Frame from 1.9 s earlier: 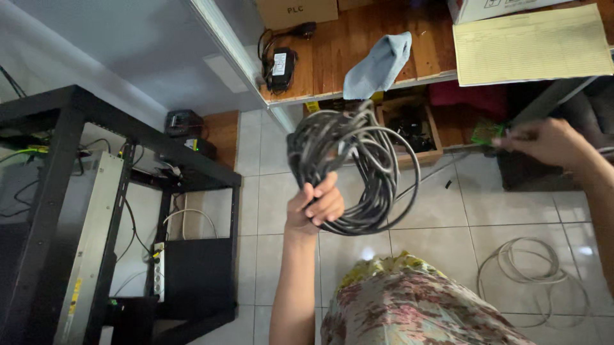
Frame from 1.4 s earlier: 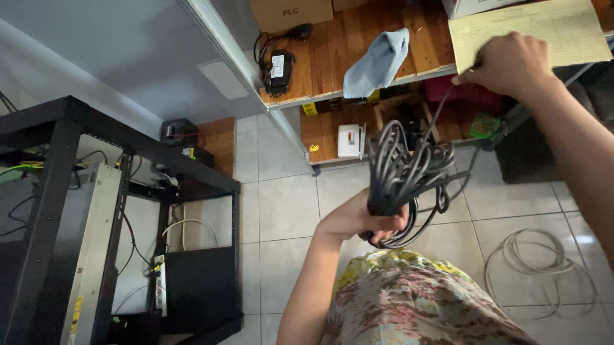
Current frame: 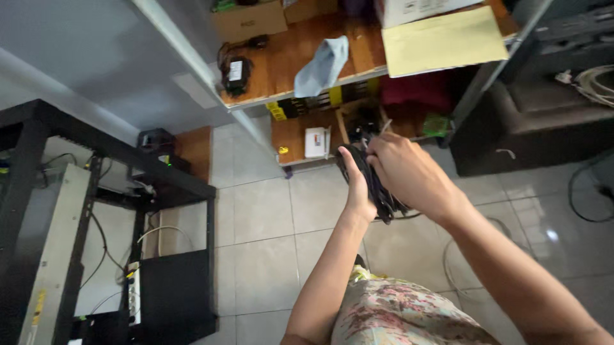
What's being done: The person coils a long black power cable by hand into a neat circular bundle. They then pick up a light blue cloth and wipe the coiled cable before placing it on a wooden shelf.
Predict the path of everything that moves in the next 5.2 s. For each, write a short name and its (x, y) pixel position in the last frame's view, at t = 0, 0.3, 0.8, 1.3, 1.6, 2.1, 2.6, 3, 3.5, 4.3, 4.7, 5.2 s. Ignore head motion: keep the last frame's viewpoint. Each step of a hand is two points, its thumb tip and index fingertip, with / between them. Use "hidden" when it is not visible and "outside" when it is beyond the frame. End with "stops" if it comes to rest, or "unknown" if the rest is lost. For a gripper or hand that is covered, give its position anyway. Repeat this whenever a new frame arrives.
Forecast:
long black power cable: (374, 179) (408, 185) (439, 207) (363, 161) (325, 140) (321, 132) (328, 131) (372, 135) (408, 161) (420, 193) (391, 181) (348, 153)
left hand: (339, 152)/(381, 149) (383, 159)/(415, 167) (436, 187)/(435, 200) (331, 161)/(335, 175) (283, 150)/(288, 160) (255, 137)/(262, 145) (264, 131)/(269, 141) (310, 134)/(315, 143) (367, 161)/(391, 137) (400, 201)/(429, 215) (370, 184)/(398, 179) (341, 162)/(360, 161)
right hand: (369, 157)/(371, 154) (423, 196)/(408, 177) (463, 253)/(462, 235) (463, 235)/(460, 233) (451, 194)/(449, 195) (434, 155)/(433, 149) (474, 137)/(464, 132) (412, 154)/(400, 151) (441, 175)/(424, 165) (437, 202)/(427, 201) (425, 190)/(417, 186) (367, 176)/(364, 159)

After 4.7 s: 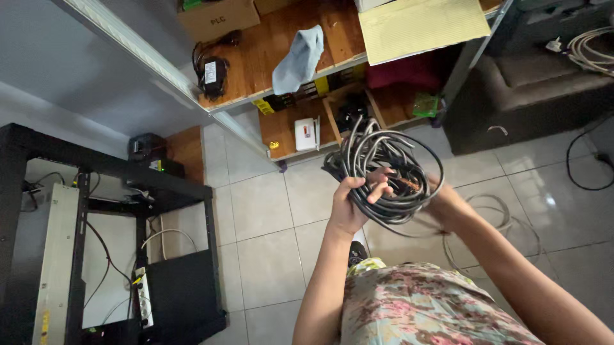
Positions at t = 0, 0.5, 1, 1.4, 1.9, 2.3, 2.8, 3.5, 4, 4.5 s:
long black power cable: (382, 174) (334, 152) (290, 152) (279, 162) (304, 149) (388, 179) (390, 194) (379, 179) (351, 164) (331, 162)
left hand: (359, 182)/(386, 174) (328, 163)/(347, 159) (265, 156)/(264, 171) (253, 172)/(252, 185) (270, 168)/(270, 180) (343, 203)/(339, 208) (337, 209)/(336, 218) (316, 189)/(321, 200) (296, 165)/(297, 177) (274, 160)/(281, 168)
right hand: (418, 179)/(410, 176) (355, 174)/(352, 156) (443, 68)/(431, 79) (480, 53)/(468, 58) (482, 54)/(467, 55) (476, 118)/(466, 113) (427, 184)/(418, 179) (391, 178)/(385, 175) (369, 162)/(346, 166) (384, 139)/(359, 141)

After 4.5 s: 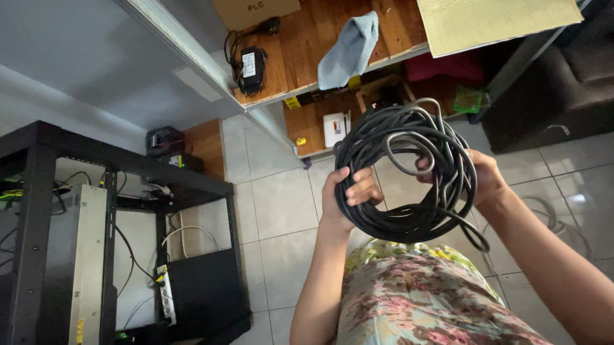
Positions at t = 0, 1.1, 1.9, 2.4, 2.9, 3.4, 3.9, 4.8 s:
long black power cable: (405, 172) (415, 177) (490, 192) (516, 204) (487, 204) (438, 199) (416, 185) (442, 202)
left hand: (344, 170)/(352, 180) (378, 189)/(389, 181) (431, 183)/(446, 177) (465, 207)/(445, 223) (458, 224)/(486, 202) (407, 177)/(409, 183) (385, 158)/(382, 153) (447, 167)/(428, 150)
right hand: (464, 148)/(428, 148) (465, 158)/(458, 153) (590, 161)/(579, 156) outside (451, 134)/(442, 129) (449, 165)/(433, 153) (448, 108)/(417, 135) (453, 159)/(432, 143)

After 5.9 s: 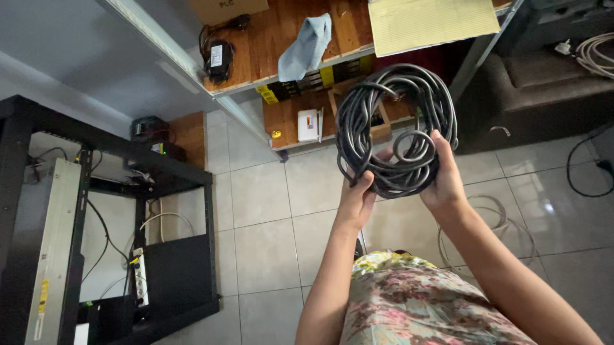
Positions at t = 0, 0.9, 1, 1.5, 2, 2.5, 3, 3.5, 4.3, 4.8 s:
long black power cable: (396, 131) (332, 134) (324, 133) (279, 127) (277, 117) (304, 110) (306, 111) (285, 115) (287, 111) (299, 117)
left hand: (366, 176)/(376, 151) (299, 150)/(309, 155) (292, 149)/(302, 155) (255, 132)/(264, 136) (242, 122)/(252, 127) (273, 115)/(282, 125) (271, 118)/(282, 126) (235, 134)/(247, 139) (265, 124)/(276, 132) (314, 136)/(312, 132)
right hand: (436, 134)/(421, 137) (367, 136)/(370, 102) (353, 133)/(340, 115) (326, 144)/(320, 134) (322, 169)/(323, 166) (327, 128)/(299, 104) (343, 139)/(341, 123) (336, 164)/(338, 153) (356, 100)/(340, 101) (356, 111)/(347, 116)

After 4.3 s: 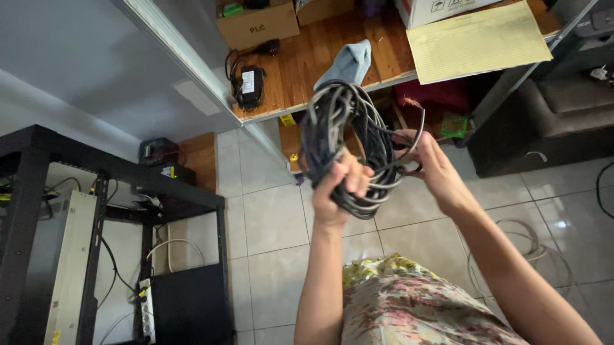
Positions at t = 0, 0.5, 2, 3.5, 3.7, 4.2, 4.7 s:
long black power cable: (351, 149) (358, 153) (488, 210) (323, 110) (319, 112) (325, 120) (317, 118)
light blue cloth: (346, 64) (346, 64) (346, 64) (368, 24) (329, 92) (336, 95) (324, 87)
left hand: (338, 167)/(345, 173) (396, 182)/(391, 176) (467, 228)/(465, 224) (311, 119)/(313, 124) (314, 123)/(316, 129) (316, 130)/(316, 137) (312, 126)/(312, 139)
right hand: (425, 137)/(401, 136) (411, 144)/(401, 148) (554, 175)/(540, 153) (389, 52)/(390, 30) (339, 98)/(330, 87) (336, 90)/(342, 84) (318, 101)/(316, 74)

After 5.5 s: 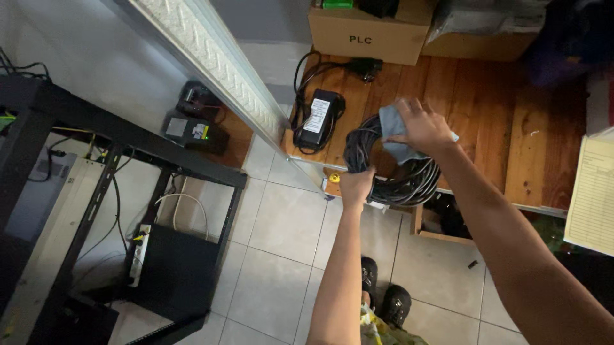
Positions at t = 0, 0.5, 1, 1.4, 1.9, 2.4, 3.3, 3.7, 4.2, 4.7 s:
long black power cable: (391, 161) (397, 163) (396, 161) (381, 157) (382, 158) (377, 150) (388, 160) (389, 155) (399, 160) (407, 164)
light blue cloth: (403, 133) (375, 122) (367, 115) (408, 162) (417, 149) (404, 178) (419, 177) (381, 196) (428, 174) (471, 162)
left hand: (373, 165)/(366, 177) (377, 166)/(367, 171) (377, 166)/(368, 176) (375, 166)/(364, 172) (368, 166)/(358, 176) (364, 166)/(355, 176) (369, 167)/(344, 151) (374, 140)/(357, 131) (386, 154)/(365, 136) (387, 152)/(370, 139)
right hand: (383, 142)/(398, 99) (355, 147)/(349, 123) (360, 92)/(368, 111) (389, 160)/(399, 137) (416, 128)/(420, 113) (399, 184)/(419, 155) (438, 165)/(451, 146) (383, 192)/(425, 179) (430, 172)/(447, 141) (483, 154)/(477, 165)

